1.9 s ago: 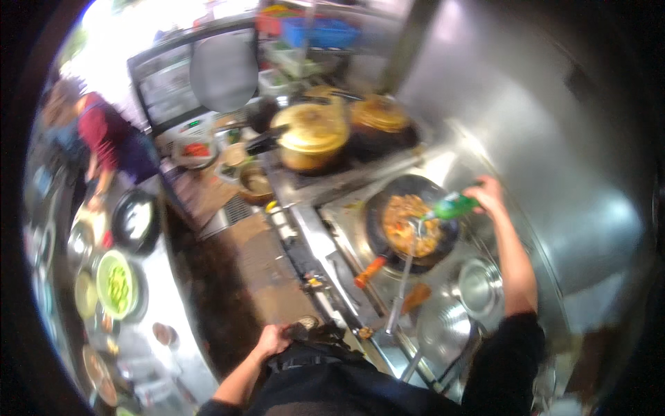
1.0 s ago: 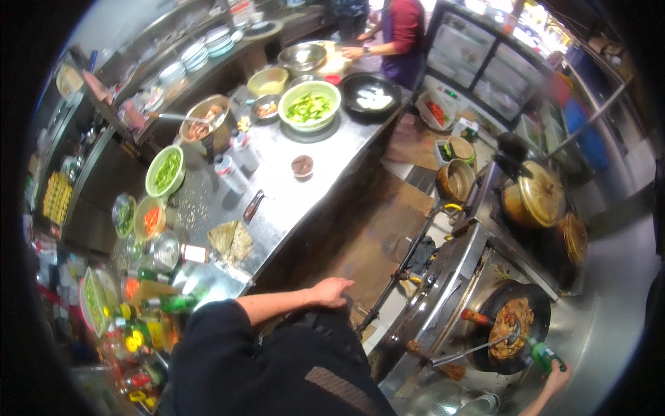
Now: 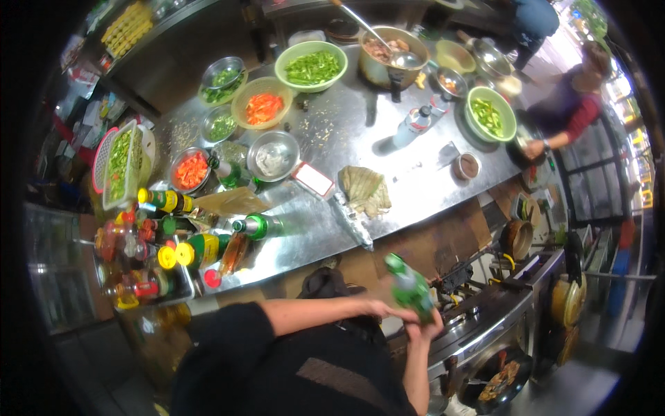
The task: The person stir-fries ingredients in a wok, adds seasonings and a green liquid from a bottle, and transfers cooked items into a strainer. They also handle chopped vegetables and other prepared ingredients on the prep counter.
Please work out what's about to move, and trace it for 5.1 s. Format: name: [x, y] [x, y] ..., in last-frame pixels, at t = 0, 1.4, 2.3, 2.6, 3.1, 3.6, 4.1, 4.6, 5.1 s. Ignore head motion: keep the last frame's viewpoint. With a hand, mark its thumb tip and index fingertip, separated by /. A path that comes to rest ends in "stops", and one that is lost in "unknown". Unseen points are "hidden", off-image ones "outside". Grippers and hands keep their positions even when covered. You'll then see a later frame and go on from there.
green glass bottle: [409, 287] [368, 234] [368, 234] hidden hidden hidden hidden hidden hidden
long steel ladle: [480, 378] [480, 378] [480, 378] [480, 378] [473, 396] [474, 387] [490, 395] [502, 382] [480, 384]
crumpled silver foil wrapper: [355, 225] [364, 278] hidden hidden hidden hidden hidden hidden hidden
left hand: [414, 318]/[427, 287] [353, 240]/[369, 224] [355, 241]/[374, 226] [375, 271]/[394, 257] [461, 309]/[457, 300] [486, 354]/[481, 347] [479, 355]/[476, 351] [480, 354]/[481, 353] [477, 341]/[476, 341]
right hand: [436, 307]/[424, 288] [355, 290]/[351, 287] [347, 279]/[348, 273] [456, 373]/[457, 380] [454, 395]/[454, 397] [437, 398]/[448, 402] [478, 393]/[480, 398] [477, 398]/[484, 399] [444, 391]/[455, 394]

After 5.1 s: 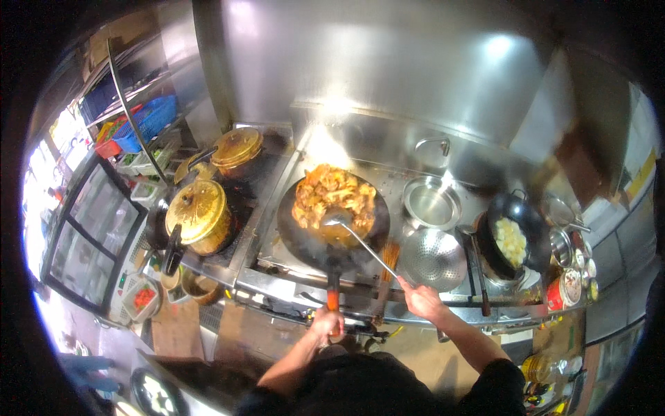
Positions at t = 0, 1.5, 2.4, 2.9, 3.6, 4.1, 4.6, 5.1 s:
long steel ladle: [365, 245] [369, 240] [368, 201] [351, 209] [440, 218] [442, 236] [413, 229] [368, 241]
left hand: [342, 317]/[342, 317] [334, 283]/[332, 285] [339, 292]/[338, 291] [338, 293]/[336, 294] [333, 293]/[332, 294] [306, 358]/[307, 357] [313, 356]/[310, 349] [322, 321]/[315, 322]
right hand: [412, 296]/[403, 275] [413, 281]/[409, 261] [390, 240]/[387, 222] [382, 247]/[376, 229] [445, 259]/[445, 252] [456, 257]/[458, 261] [455, 262]/[439, 257] [420, 284]/[407, 262]

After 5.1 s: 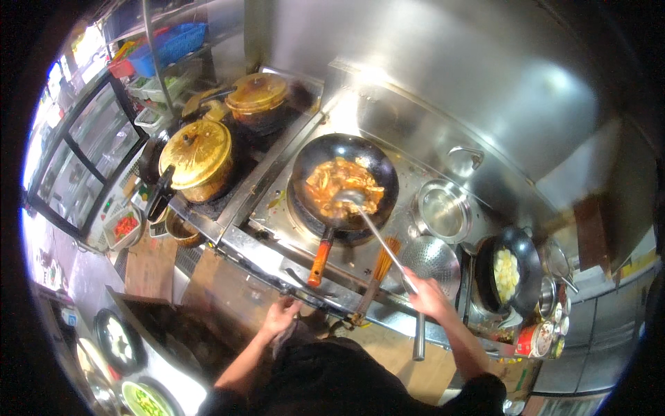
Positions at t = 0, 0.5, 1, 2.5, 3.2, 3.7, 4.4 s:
long steel ladle: [377, 236] [363, 216] [402, 218] [454, 221] [445, 237] [388, 201] [374, 214]
left hand: [302, 303]/[295, 299] [327, 272]/[316, 267] [328, 271]/[320, 267] [283, 352]/[290, 344] [303, 279]/[301, 286] [324, 272]/[317, 282] [320, 272]/[319, 276]
right hand: [415, 297]/[410, 270] [406, 276]/[397, 247] [420, 281]/[423, 255] [455, 273]/[457, 254] [470, 282]/[469, 286] [404, 256]/[408, 231] [391, 264]/[393, 241]

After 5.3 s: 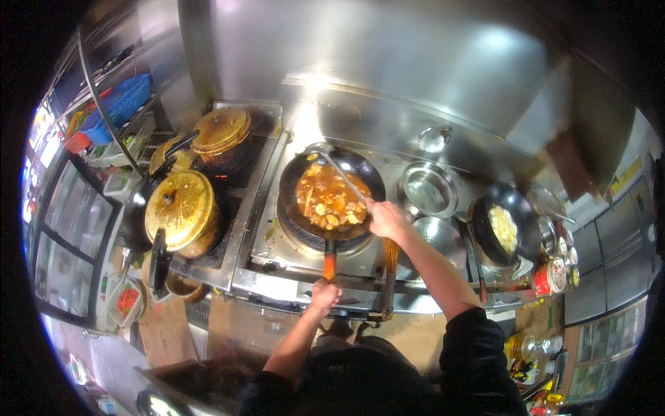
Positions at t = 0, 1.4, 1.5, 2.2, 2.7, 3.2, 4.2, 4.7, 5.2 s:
long steel ladle: [344, 179] [355, 192] [347, 187] [451, 212] [454, 220] [421, 223] [510, 287] [567, 297] [560, 265]
left hand: [337, 288]/[337, 291] [338, 291]/[340, 291] [337, 289]/[339, 289] [322, 301]/[317, 295] [345, 376]/[345, 367] [367, 360]/[362, 357] [439, 360]/[437, 361] [495, 343]/[487, 343] [514, 331]/[516, 328]
right hand: [383, 223]/[371, 202] [387, 248]/[384, 220] [375, 241]/[370, 215] [454, 241]/[453, 238] [470, 247]/[471, 253] [451, 256]/[448, 258] [511, 337]/[513, 321] [555, 328]/[554, 324] [559, 291]/[559, 285]

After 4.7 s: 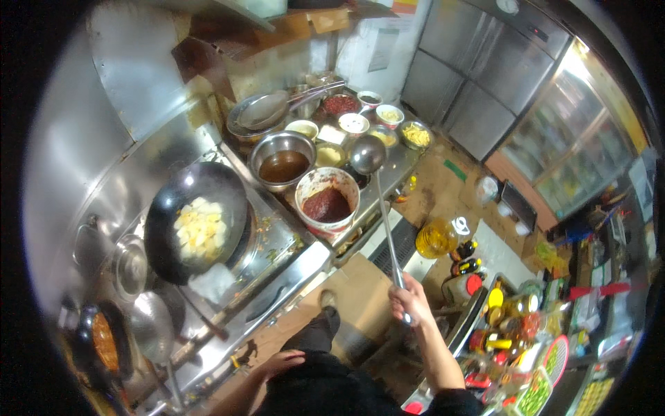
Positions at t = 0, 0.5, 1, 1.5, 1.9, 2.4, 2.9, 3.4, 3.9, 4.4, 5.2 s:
long steel ladle: [383, 216] [359, 157] [368, 155] [368, 171] [388, 159] [391, 177] [402, 157] [307, 170] [112, 293] [117, 320] [121, 337]
left hand: [305, 361]/[305, 357] [348, 307]/[354, 296] [369, 298]/[372, 287] [397, 292]/[394, 284] [412, 248]/[399, 247] [420, 239]/[415, 240] [419, 253]/[418, 249] [367, 313]/[365, 309] [330, 391]/[324, 383] outside outside
right hand: [391, 290]/[389, 278] [385, 194]/[383, 181] [416, 179]/[403, 175] [417, 184]/[402, 179] [443, 173]/[428, 175] [448, 188]/[430, 184] [458, 172]/[441, 173] [396, 156]/[369, 170] [120, 292]/[122, 298] [128, 331]/[125, 330] [133, 325]/[124, 324]

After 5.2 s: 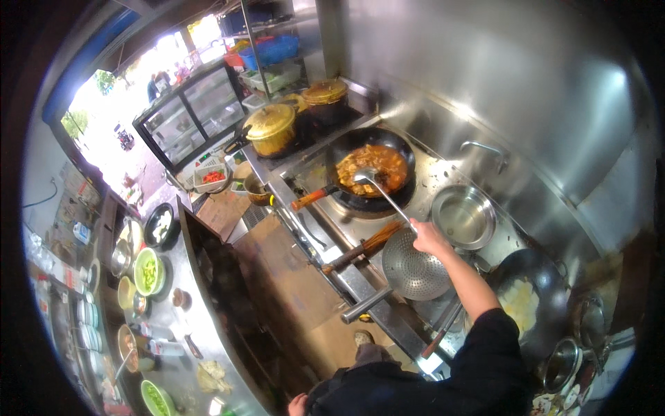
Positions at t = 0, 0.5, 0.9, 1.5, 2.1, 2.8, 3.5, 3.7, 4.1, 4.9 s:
long steel ladle: [388, 200] [389, 207] [389, 210] [389, 210] [389, 210] [389, 210] [389, 210] [389, 210] [389, 210] [355, 205]
handful of garlic cloves: hidden hidden hidden hidden hidden hidden [421, 187] [407, 171] hidden hidden
left hand: [305, 396]/[309, 395] outside/[330, 413] outside outside outside outside [280, 392]/[280, 390] [265, 382]/[265, 381] [236, 335]/[236, 335] [194, 300]/[182, 296]
right hand: [420, 236]/[415, 218] [404, 275]/[412, 245] [532, 415]/[538, 410] outside/[556, 414] [567, 402]/[569, 399] [577, 392]/[576, 386] [423, 182]/[425, 178] [407, 159]/[410, 158] [415, 174]/[414, 167] [383, 261]/[386, 249]

